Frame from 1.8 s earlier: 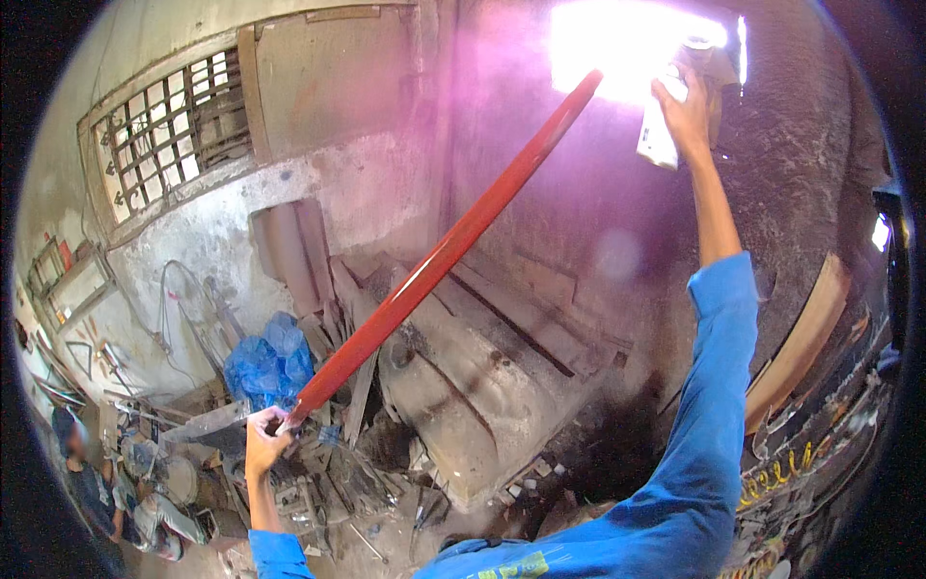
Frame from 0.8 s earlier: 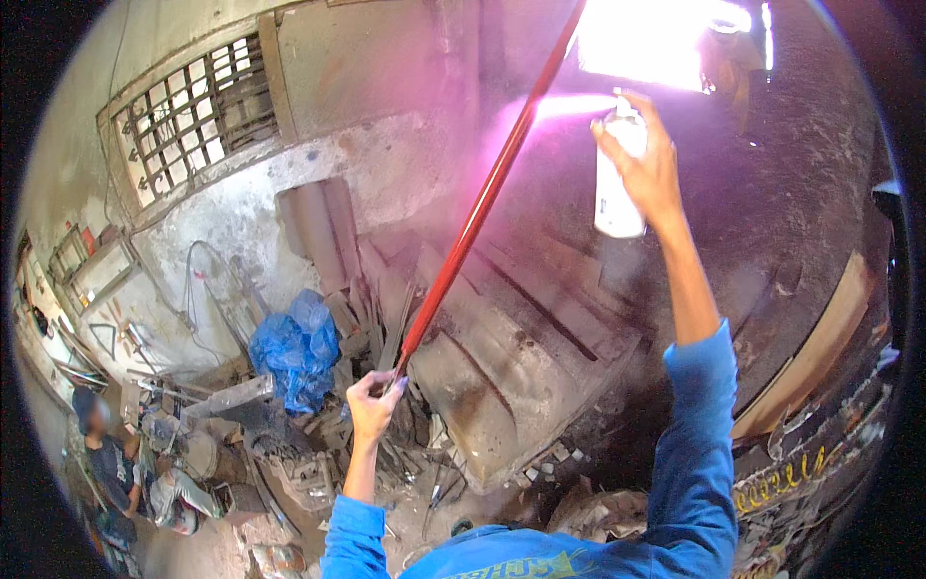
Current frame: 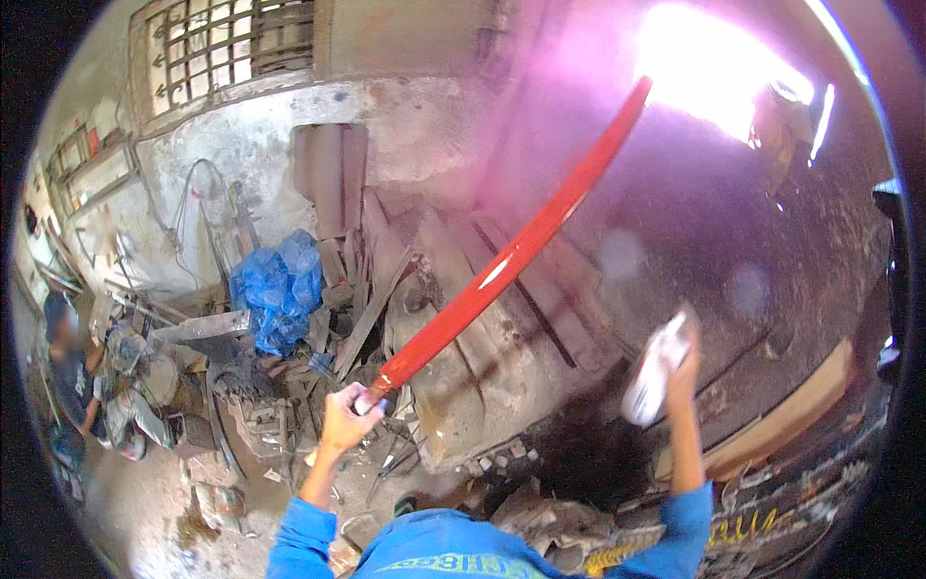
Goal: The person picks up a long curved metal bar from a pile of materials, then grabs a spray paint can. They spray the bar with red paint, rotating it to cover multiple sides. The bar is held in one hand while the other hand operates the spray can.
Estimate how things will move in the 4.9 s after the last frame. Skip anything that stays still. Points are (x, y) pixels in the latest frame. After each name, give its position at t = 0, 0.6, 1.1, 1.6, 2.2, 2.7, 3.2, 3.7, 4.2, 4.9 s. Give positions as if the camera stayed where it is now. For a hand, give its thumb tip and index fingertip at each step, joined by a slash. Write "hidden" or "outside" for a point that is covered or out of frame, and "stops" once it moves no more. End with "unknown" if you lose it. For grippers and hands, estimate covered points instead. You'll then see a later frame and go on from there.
long curved red bar: (524, 249) (487, 246) (490, 232) (494, 250) (552, 229) (545, 158) (511, 174) (410, 268) (334, 348) (351, 268)
white spray paint can: (655, 372) (495, 429) (515, 419) (655, 286) (695, 330) (619, 302) (758, 7) (681, 345) (672, 351) (668, 373)
left hand: (380, 403)/(369, 399) (366, 328)/(349, 331) (382, 315)/(365, 316) (313, 362)/(304, 357) (405, 397)/(402, 392) (456, 363)/(448, 366) (413, 405)/(408, 405) (321, 427)/(310, 426) (258, 440)/(249, 438) (252, 410)/(238, 409)
right hand: (692, 333)/(704, 314) (492, 433)/(499, 396) (474, 425)/(508, 383) (656, 249)/(682, 228) (760, 290)/(775, 277) (594, 288)/(615, 234) unknown

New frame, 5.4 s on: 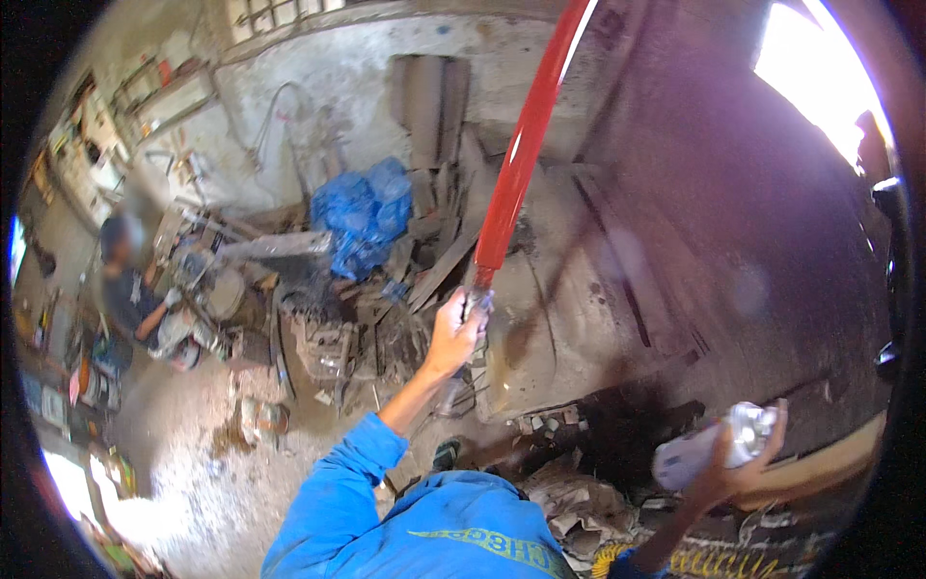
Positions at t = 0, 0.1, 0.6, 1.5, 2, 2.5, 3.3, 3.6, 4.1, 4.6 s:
long curved red bar: (530, 130) (569, 110) (655, 122) (658, 120) (655, 102) (657, 102) (640, 87) (655, 81) (569, 140) (545, 179)
white spray paint can: (712, 446) (674, 460) (651, 486) (681, 467) (672, 479) (667, 470) (655, 499) (654, 484) (681, 447) (664, 427)
left hand: (487, 300)/(489, 298) (530, 287)/(532, 285) (622, 297)/(610, 307) (634, 310)/(630, 307) (627, 297)/(614, 301) (586, 277)/(584, 288) (603, 301)/(577, 304) (589, 291)/(572, 292) (408, 277)/(383, 280) (361, 304)/(349, 305)
right hand: (729, 420)/(782, 407) (682, 443)/(749, 427) (601, 473)/(682, 464) (647, 445)/(732, 432) (660, 463)/(734, 448) (676, 451)/(735, 427) (606, 482)/(696, 479) (642, 473)/(716, 455) (698, 424)/(745, 404) (673, 406)/(714, 384)

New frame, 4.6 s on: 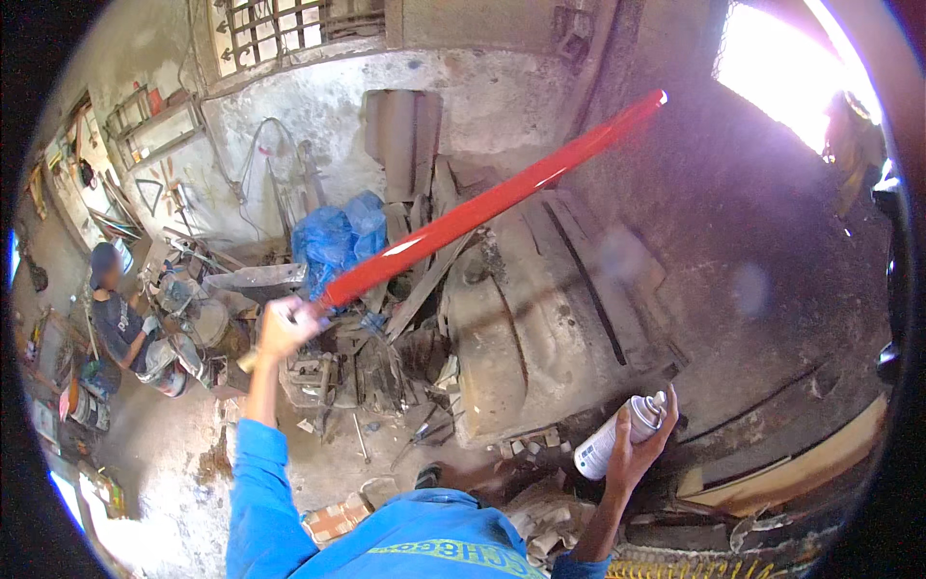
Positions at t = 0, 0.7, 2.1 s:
long curved red bar: (489, 204) (421, 206) (121, 389)
white spray paint can: (618, 436) (509, 365) hidden
left hand: (323, 325)/(312, 326) (386, 419)/(380, 411) (326, 561)/(313, 555)
right hand: (624, 414)/(669, 389) (502, 364)/(521, 334) (419, 386)/(409, 368)

